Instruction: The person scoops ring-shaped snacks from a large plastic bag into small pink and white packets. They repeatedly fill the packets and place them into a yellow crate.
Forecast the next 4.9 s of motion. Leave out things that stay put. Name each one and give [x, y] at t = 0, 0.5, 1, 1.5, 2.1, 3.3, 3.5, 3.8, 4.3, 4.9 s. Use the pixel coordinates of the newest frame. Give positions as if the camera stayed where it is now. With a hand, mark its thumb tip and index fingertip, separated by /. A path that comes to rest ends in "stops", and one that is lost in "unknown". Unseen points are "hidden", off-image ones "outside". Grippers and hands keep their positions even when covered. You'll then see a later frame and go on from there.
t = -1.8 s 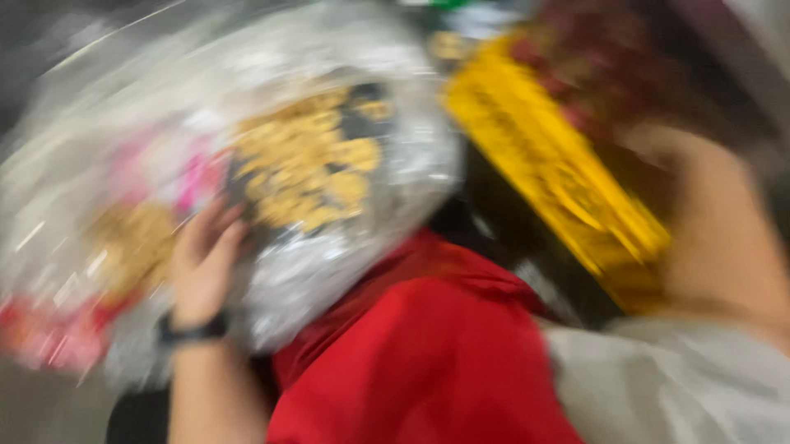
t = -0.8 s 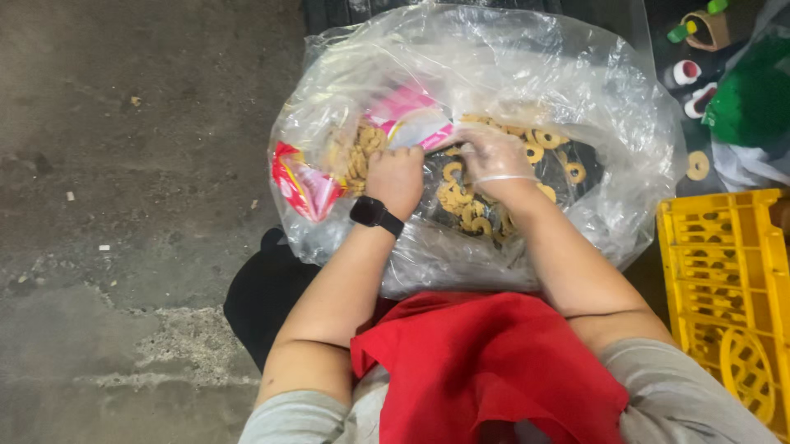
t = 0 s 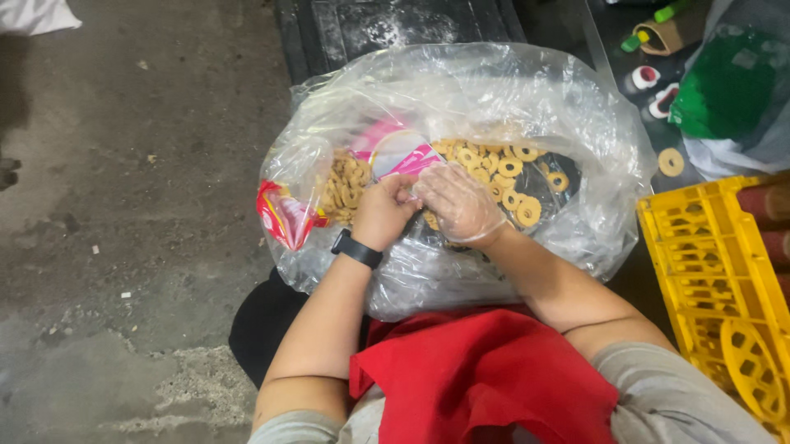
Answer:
pink and white packet: [407, 159] [413, 168] [436, 179] [441, 173] [439, 177] [421, 211] [418, 202] [410, 175] [402, 174] [403, 178]
left hand: [419, 201]/[414, 179] [422, 199]/[419, 197] [411, 185]/[381, 170] [409, 189]/[393, 202] [401, 184]/[392, 179] [427, 241]/[438, 179] [416, 232]/[421, 172] [418, 213]/[384, 149] [411, 220]/[363, 152] [411, 222]/[366, 153]
right hand: [437, 203]/[421, 186] [443, 205]/[443, 195] [459, 179]/[460, 180] [462, 178]/[461, 179] [460, 184]/[457, 182] [439, 211]/[442, 224] [460, 197]/[461, 203] [520, 124]/[523, 123] [534, 231]/[533, 213] [545, 218]/[546, 209]

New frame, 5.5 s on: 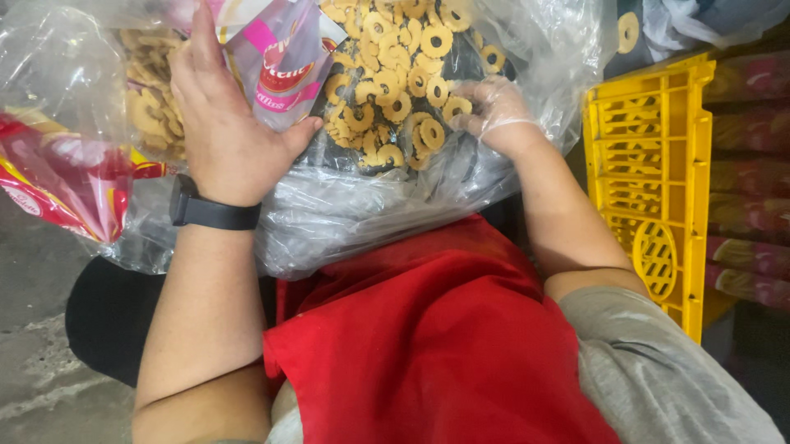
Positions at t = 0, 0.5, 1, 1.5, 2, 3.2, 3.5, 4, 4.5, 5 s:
pink and white packet: [279, 62] [281, 66] [282, 67] [283, 65] [285, 63] [293, 63] [293, 65] [297, 68] [303, 68] [309, 72]
handful of ring-shaped snacks: [458, 110] [490, 83] [468, 105] [445, 86] [464, 64] [436, 95] [454, 106] [460, 111] [442, 99] [350, 64]
left hand: [306, 126]/[195, 19] [307, 123]/[198, 23] [305, 119]/[202, 23] [306, 120]/[207, 24] [308, 116]/[202, 23] [310, 121]/[210, 21] [311, 120]/[212, 25] [310, 119]/[222, 30] [322, 122]/[258, 20] [318, 123]/[273, 10]
right hand: [456, 125]/[455, 90] [489, 89]/[489, 75] [469, 112]/[472, 66] [448, 84]/[448, 57] [451, 71]/[452, 27] [434, 111]/[429, 67] [463, 124]/[440, 93] [453, 126]/[443, 78] [438, 115]/[439, 86] [342, 80]/[317, 44]

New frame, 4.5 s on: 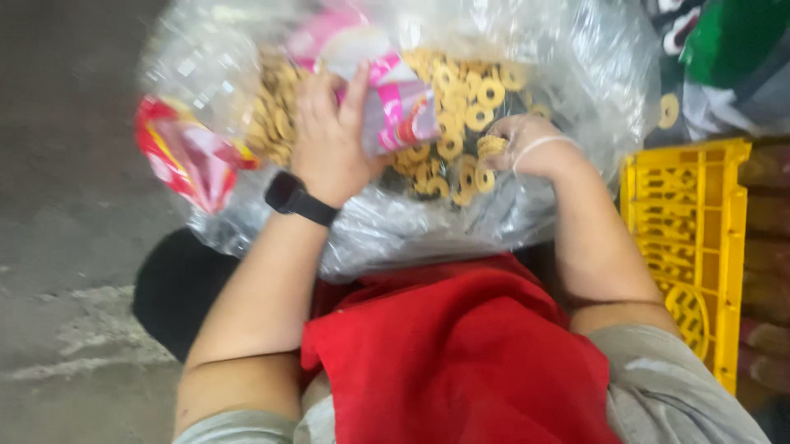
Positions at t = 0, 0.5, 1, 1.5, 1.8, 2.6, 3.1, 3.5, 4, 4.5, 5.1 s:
pink and white packet: [385, 106] [387, 110] [424, 126] [424, 135] [427, 141] [425, 166] [381, 191] [380, 170] [485, 98] stops
handful of ring-shaped snacks: [491, 149] [421, 109] [429, 125] [415, 144] [418, 152] [408, 173] [367, 194] [370, 177] [474, 101] stops
left hand: [387, 153]/[363, 65] [384, 153]/[375, 59] [376, 96]/[398, 72] [390, 110]/[415, 92] [400, 115]/[429, 102] [413, 132]/[435, 134] [366, 164]/[388, 149] [360, 144]/[385, 131] [245, 111]/[211, 66] [262, 140]/[233, 100] [262, 143]/[235, 100]
right hand: [486, 163]/[490, 138] [412, 120]/[396, 89] [447, 101]/[436, 92] [445, 111]/[425, 92] [450, 107]/[434, 92] [435, 152]/[422, 133] [413, 190]/[396, 169] [397, 200]/[383, 188] [476, 115]/[479, 111] [489, 115]/[488, 102] [483, 114]/[484, 105]

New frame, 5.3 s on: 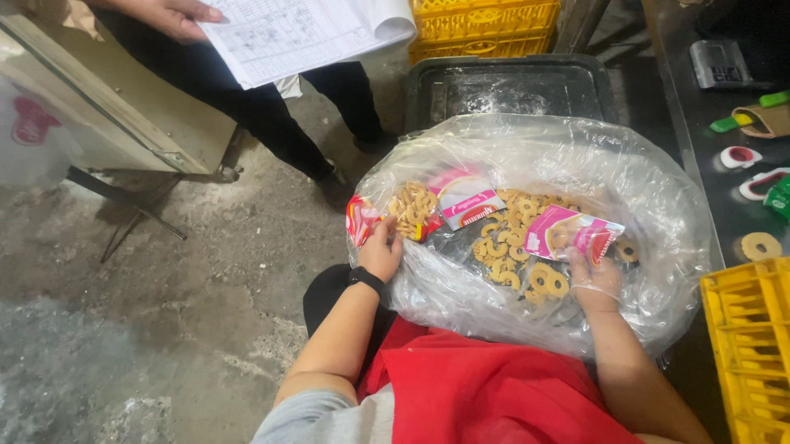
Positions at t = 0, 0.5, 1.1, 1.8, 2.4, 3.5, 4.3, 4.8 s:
left hand: [404, 231]/[398, 208] [405, 232]/[398, 209] [406, 232]/[398, 209] [404, 232]/[397, 210] [405, 232]/[399, 210] [406, 230]/[400, 208] [419, 240]/[406, 188] [406, 249]/[425, 99]

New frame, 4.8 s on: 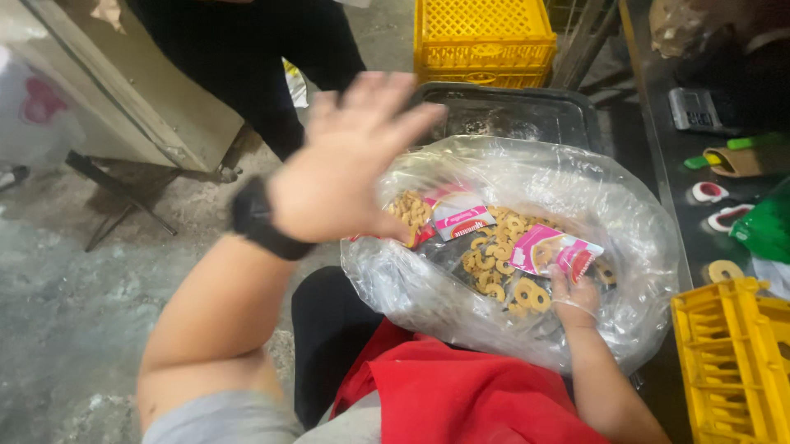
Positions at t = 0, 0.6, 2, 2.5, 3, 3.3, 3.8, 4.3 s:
left hand: [404, 244]/[433, 105] [371, 207]/[346, 56] [383, 219]/[349, 191] [383, 222]/[349, 193] [444, 236]/[441, 131] [452, 231]/[491, 93] [392, 163]/[361, 95] [392, 175]/[369, 117]

